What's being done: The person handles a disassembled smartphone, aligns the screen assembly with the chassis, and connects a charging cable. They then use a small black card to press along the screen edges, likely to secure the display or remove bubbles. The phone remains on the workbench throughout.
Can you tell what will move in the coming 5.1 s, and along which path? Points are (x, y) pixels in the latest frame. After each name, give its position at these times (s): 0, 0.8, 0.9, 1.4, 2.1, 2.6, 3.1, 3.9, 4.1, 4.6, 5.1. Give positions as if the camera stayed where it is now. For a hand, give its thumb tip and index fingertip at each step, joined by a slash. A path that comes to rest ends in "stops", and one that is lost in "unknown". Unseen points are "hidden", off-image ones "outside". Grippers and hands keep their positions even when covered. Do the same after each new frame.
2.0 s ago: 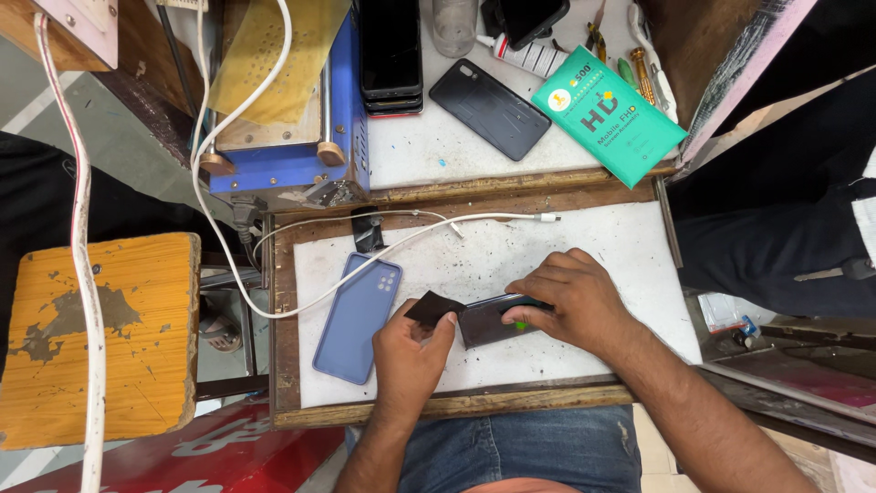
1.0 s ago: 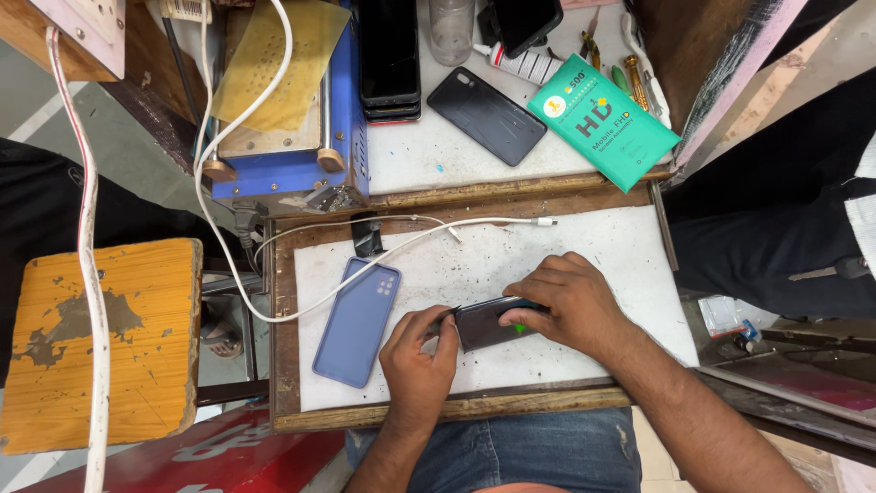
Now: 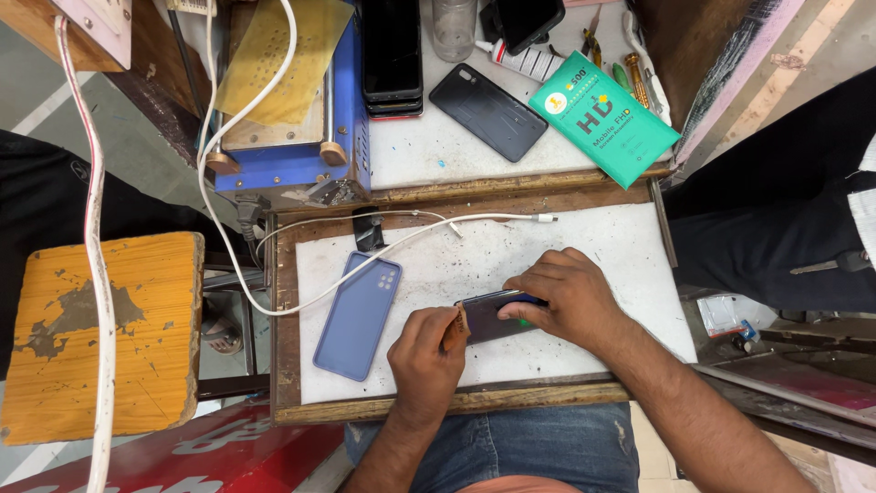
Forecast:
black smartphone under repair: (504, 314) (503, 314) (503, 314) (498, 312) (501, 312) (502, 310) (503, 308) (499, 310) (500, 311) (502, 310) (527, 278)
small black card with orange back: (454, 329) (446, 318) (443, 314) (443, 328) (459, 334) (462, 332) (461, 337) (453, 336) (456, 336) (462, 326) (410, 306)
left hand: (462, 320)/(453, 309) (454, 310)/(455, 299) (454, 308)/(455, 298) (450, 318)/(447, 307) (458, 326)/(453, 304) (449, 318)/(450, 302) (457, 319)/(455, 301) (449, 327)/(452, 302) (454, 326)/(453, 303) (451, 330)/(457, 301) (422, 315)/(417, 301)
right hand: (505, 322)/(511, 289) (502, 320)/(512, 288) (501, 320)/(510, 289) (505, 323)/(513, 294) (503, 323)/(511, 295) (502, 321)/(510, 292) (500, 318)/(509, 289) (501, 319)/(509, 291) (502, 321)/(510, 292) (501, 320)/(510, 291) (545, 271)/(546, 269)

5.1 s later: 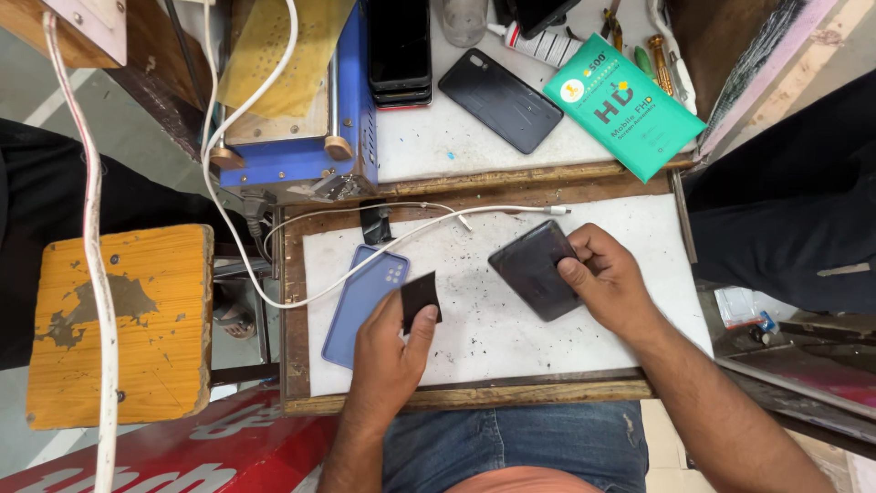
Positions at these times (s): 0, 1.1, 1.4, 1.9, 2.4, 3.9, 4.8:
black smartphone under repair: (539, 271) (535, 292) (533, 291) (549, 278) (520, 297) (528, 284) (553, 276)
small black card with orange back: (419, 301) (527, 276) (534, 284) (430, 310) stops
small metal razor blade: hidden hidden hidden hidden (332, 187) (497, 280) (498, 278)
left hand: (431, 310)/(426, 295) (503, 286)/(513, 262) (515, 283)/(517, 266) (427, 326)/(416, 306) (325, 187)/(312, 181) (477, 281)/(497, 272) (486, 281)/(495, 271)
right hand: (557, 265)/(559, 262) (544, 291)/(539, 280) (544, 289)/(539, 277) (558, 263)/(549, 241) (511, 307)/(509, 267) (516, 298)/(513, 271) (500, 306)/(510, 282)

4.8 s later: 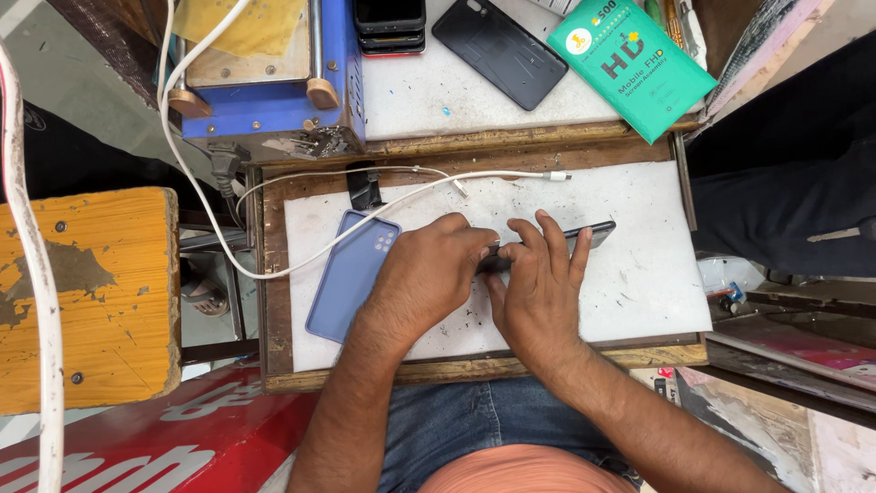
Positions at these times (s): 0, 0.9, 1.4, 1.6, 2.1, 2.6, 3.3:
small black card with orange back: (422, 280) (422, 280) (422, 280) (422, 280) (427, 274) (434, 286) (463, 295)
small metal razor blade: (493, 246) (475, 249) (370, 183) (279, 149) (310, 145) stops
left hand: (482, 249)/(491, 238) (472, 247)/(482, 240) (362, 183)/(360, 181) (305, 150)/(264, 156) (434, 294)/(409, 266) (457, 285)/(448, 282) (463, 298)/(467, 280)

